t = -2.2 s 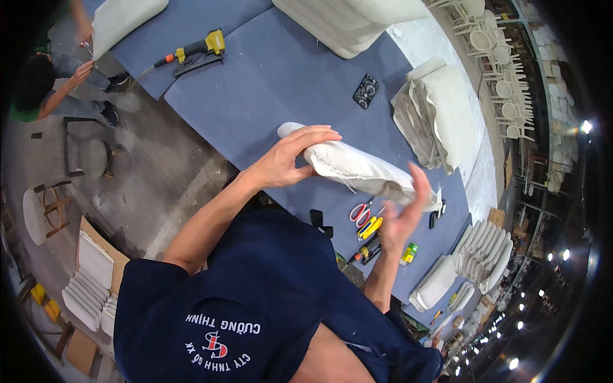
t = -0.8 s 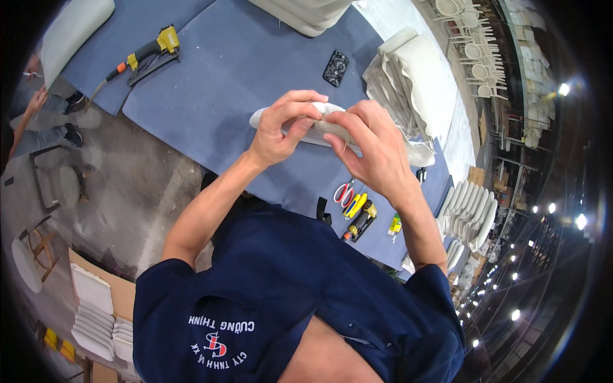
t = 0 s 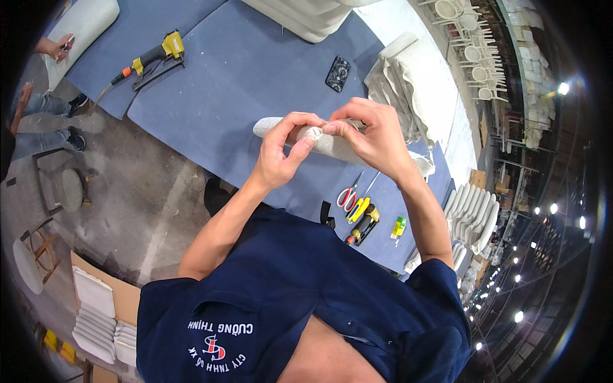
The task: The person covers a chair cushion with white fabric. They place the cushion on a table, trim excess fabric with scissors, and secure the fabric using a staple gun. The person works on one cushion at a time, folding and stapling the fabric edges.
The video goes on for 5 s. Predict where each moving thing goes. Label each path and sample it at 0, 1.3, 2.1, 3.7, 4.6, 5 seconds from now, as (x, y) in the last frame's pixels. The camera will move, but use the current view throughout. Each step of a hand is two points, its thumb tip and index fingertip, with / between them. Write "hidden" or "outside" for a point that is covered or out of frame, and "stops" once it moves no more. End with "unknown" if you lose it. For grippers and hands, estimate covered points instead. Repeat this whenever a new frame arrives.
white fabric-covered chair cushion: (331, 143) (367, 140) (379, 127) (366, 136) (391, 143) (297, 140)
yellow and black pneumatic staple gun: (365, 224) (365, 224) (365, 224) (402, 174) (368, 227) (368, 227)
left hand: (314, 139)/(315, 127) (423, 149)/(407, 148) (408, 131)/(404, 124) (395, 153)/(406, 138) (418, 54)/(391, 68) (240, 184)/(244, 175)
right hand: (328, 127)/(336, 123) (407, 156)/(404, 141) (384, 147)/(377, 147) (393, 173)/(401, 170) (350, 202)/(333, 190) (328, 184)/(307, 176)

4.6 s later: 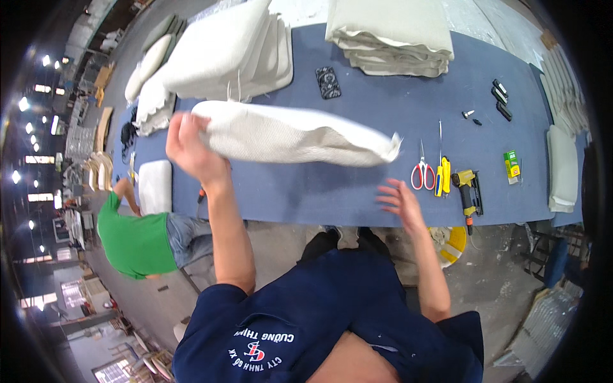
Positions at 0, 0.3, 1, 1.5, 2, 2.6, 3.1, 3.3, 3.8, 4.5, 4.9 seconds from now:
white fabric-covered chair cushion: (292, 134) (326, 162) (335, 167) (336, 165) (336, 169) (337, 170) (337, 171) (337, 169) (343, 163) (339, 159) (338, 160)
yellow and black pneumatic staple gun: (466, 192) (466, 192) (466, 192) (466, 192) (463, 190) (334, 245) (331, 242) (333, 239) (464, 194) (460, 191) (460, 191)
left hand: (191, 115)/(208, 126) (303, 222)/(302, 214) (330, 231)/(332, 217) (329, 222)/(323, 221) (329, 219)/(320, 217) (329, 217)/(320, 215) (332, 219)/(322, 217) (330, 219)/(321, 217) (355, 208)/(352, 207) (368, 209)/(370, 192) (371, 195)/(360, 196)
right hand: (406, 180)/(391, 179) (376, 178)/(366, 181) (339, 225)/(338, 233) (423, 196)/(433, 191) (457, 199)/(474, 184) (332, 251)/(339, 240) (328, 251)/(336, 240) (329, 248)/(338, 238) (452, 195)/(467, 187) (376, 199)/(373, 208) (436, 195)/(447, 190)

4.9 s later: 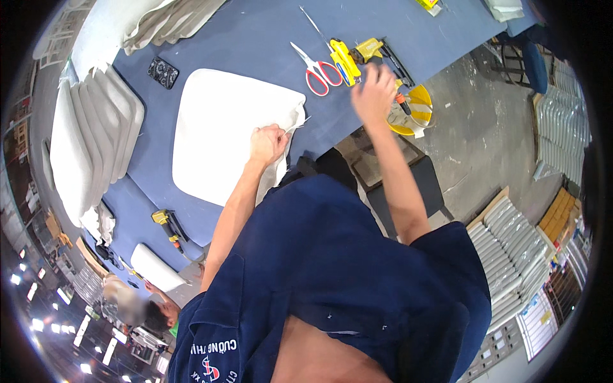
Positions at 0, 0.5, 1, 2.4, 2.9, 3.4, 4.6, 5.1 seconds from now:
white fabric-covered chair cushion: (233, 132) (233, 133) (232, 133) (232, 130) (230, 130) (235, 133) (235, 143) (233, 145)
yellow and black pneumatic staple gun: (381, 61) (349, 105) (307, 154) (312, 134) (307, 130) (307, 162) (295, 188) (289, 189)
left hand: (289, 135)/(280, 143) (288, 135)/(280, 143) (288, 135)/(280, 143) (294, 115)/(285, 121) (295, 114)/(287, 118) (281, 147)/(274, 149) (269, 177)/(262, 178) (268, 170)/(259, 175)
right hand: (356, 86)/(364, 73) (348, 118)/(352, 101) (311, 162)/(312, 146) (319, 142)/(317, 128) (315, 140)/(314, 126) (313, 171)/(311, 157) (299, 197)/(297, 184) (293, 199)/(290, 184)

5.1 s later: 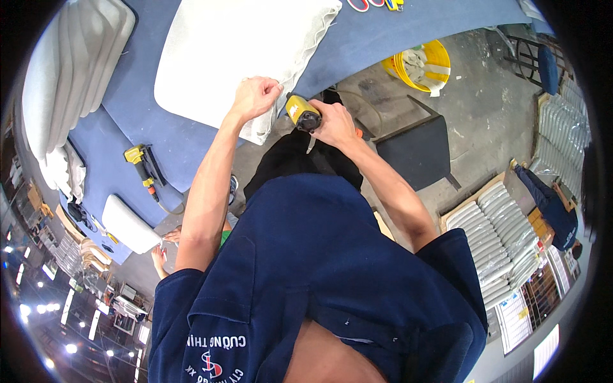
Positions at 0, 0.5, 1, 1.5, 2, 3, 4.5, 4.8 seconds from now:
white fabric-covered chair cushion: (239, 54) (239, 53) (234, 63) (235, 64) (241, 47) (69, 77) (133, 100) (129, 92)
yellow and black pneumatic staple gun: (304, 114) (312, 119) (292, 141) (287, 140) (350, 125) (341, 1) (180, 10) (185, 6)
left hand: (281, 86)/(267, 94) (278, 112)/(263, 113) (269, 112)/(257, 114) (271, 110)/(258, 113) (242, 127)/(247, 123) unknown
right hand: (309, 126)/(307, 107) (315, 132)/(314, 114) (296, 150)/(295, 134) (291, 152)/(292, 136) (348, 138)/(355, 115) (331, 17)/(334, 7) (167, 44)/(169, 14) (169, 30)/(170, 14)

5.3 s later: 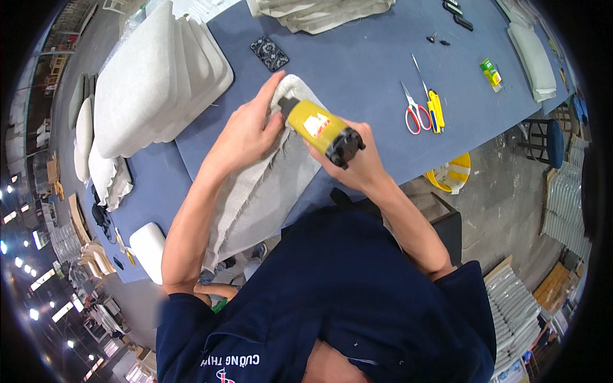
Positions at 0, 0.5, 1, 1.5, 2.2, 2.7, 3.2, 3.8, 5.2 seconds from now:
yellow and black pneumatic staple gun: (323, 132) (329, 149) (312, 145) (322, 165) (314, 165) (293, 170) (295, 174) (281, 182) (274, 201)
left hand: (275, 116)/(281, 75) (268, 115)/(282, 96) (264, 128)/(268, 89) (268, 149)/(276, 96) (243, 134)/(253, 112) (247, 150)/(252, 108) (247, 157)/(254, 109) (243, 166)/(239, 112) (231, 184)/(229, 142)
right hand: (313, 147)/(316, 134) (314, 160)/(318, 147) (302, 165)/(306, 149) (307, 180)/(309, 161) (300, 177)/(301, 162) (288, 189)/(288, 165) (285, 194)/(287, 171) (281, 200)/(280, 177) (277, 217)/(273, 200)

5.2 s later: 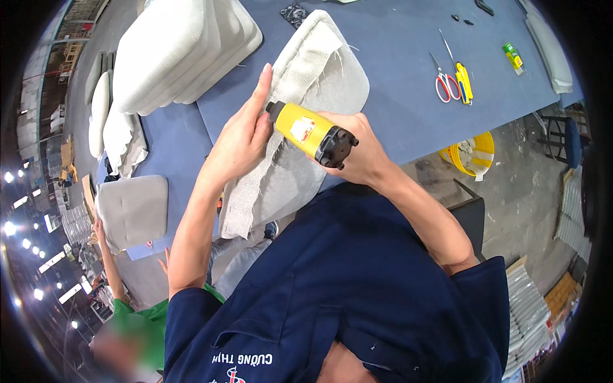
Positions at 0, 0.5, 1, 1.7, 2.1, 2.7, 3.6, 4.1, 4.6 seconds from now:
white fabric-covered chair cushion: (292, 139) (361, 150) stops
yellow and black pneumatic staple gun: (312, 134) (402, 176) (522, 161) (442, 22) (438, 29) (513, 50) (523, 89) (517, 57) (516, 67)
left hand: (265, 114)/(268, 67) (337, 178)/(365, 119) (461, 164)/(480, 100) (431, 63)/(427, 71) (431, 71)/(428, 80) (495, 95)/(485, 78) (505, 140)/(493, 113) (492, 125)/(478, 103) (483, 137)/(471, 114)
right hand: (314, 153)/(311, 132) (363, 194)/(371, 163) (518, 180)/(511, 126) (516, 68)/(518, 69) (514, 63)/(516, 63) (531, 44)/(523, 31) (548, 94)/(542, 79) unknown

